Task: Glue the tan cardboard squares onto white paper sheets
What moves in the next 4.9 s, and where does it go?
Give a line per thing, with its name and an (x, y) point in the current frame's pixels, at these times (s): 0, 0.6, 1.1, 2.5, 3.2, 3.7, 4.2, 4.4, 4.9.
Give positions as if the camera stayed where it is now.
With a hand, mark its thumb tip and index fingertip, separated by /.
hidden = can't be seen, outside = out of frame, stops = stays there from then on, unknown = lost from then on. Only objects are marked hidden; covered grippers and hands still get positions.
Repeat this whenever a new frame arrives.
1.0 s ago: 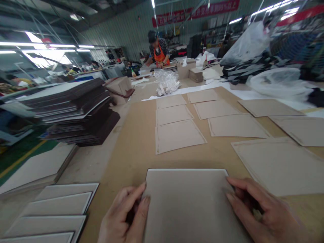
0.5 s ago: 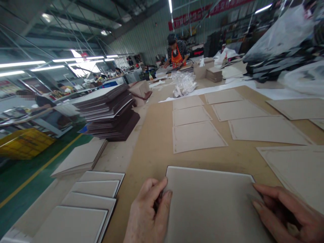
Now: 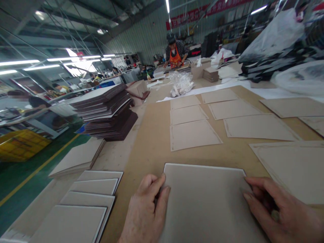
tan cardboard square: (207, 206) (208, 214) (209, 211) (215, 229) (220, 233) outside (166, 185) (159, 116) hidden
white paper sheet: (207, 213) (207, 213) (207, 213) (209, 222) (213, 227) outside (168, 190) (161, 124) hidden
left hand: (166, 188)/(167, 182) (164, 196)/(180, 183) (176, 227)/(177, 199) (168, 221)/(148, 186) (171, 223)/(146, 180) outside (110, 201)/(130, 185) (121, 162)/(140, 162) (151, 152)/(154, 160)
right hand: (242, 193)/(244, 187) (248, 196)/(225, 179) (237, 172)/(232, 165) (292, 185)/(265, 171) (317, 207)/(278, 188) unknown

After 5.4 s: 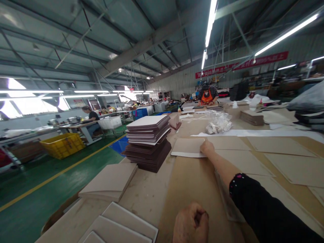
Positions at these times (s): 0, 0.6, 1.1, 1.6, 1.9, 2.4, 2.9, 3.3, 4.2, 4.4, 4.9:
tan cardboard square: (235, 199) (235, 199) (235, 199) (235, 199) (235, 199) (235, 199) (307, 220) (321, 211) hidden hidden hidden
left hand: (203, 214)/(207, 221) (203, 217)/(207, 223) (204, 218)/(208, 224) (209, 214)/(208, 225) (218, 203)/(216, 205) (223, 195)/(216, 193) (220, 194)/(215, 194) (222, 192)/(212, 190) (260, 231)/outside outside unknown

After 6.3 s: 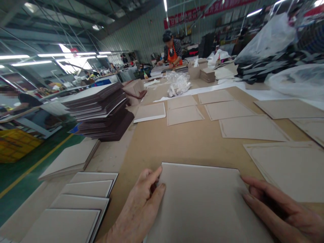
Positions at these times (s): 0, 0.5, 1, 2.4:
tan cardboard square: (202, 206) (202, 203) (202, 202) (208, 214)
left hand: (164, 183)/(165, 172) (165, 180)/(165, 169) (165, 182)/(162, 169) (188, 224)/(179, 187)

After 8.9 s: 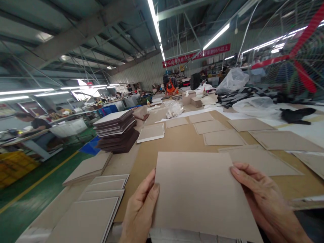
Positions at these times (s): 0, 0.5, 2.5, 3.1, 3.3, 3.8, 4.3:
tan cardboard square: (200, 192) (190, 202) (187, 184) (186, 183) (186, 184) (188, 188) (189, 187)
left hand: (156, 182)/(154, 170) (157, 193)/(156, 186) (163, 175)/(164, 173) (163, 176)/(162, 173) (164, 177)/(163, 173) (171, 190)/(178, 177) (188, 212)/(186, 184)

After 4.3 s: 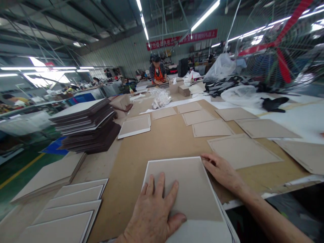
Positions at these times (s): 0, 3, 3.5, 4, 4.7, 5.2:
tan cardboard square: (180, 188) (133, 129) stops
white paper sheet: (183, 199) (133, 131) stops
tan cardboard square: (164, 113) (164, 113) (164, 113) (163, 115) (167, 133) (167, 134)
left hand: (179, 217)/(176, 184) (139, 136)/(139, 131) (142, 138)/(138, 129) (138, 136)/(138, 132) (137, 135)/(136, 132) (150, 143)/(152, 138)

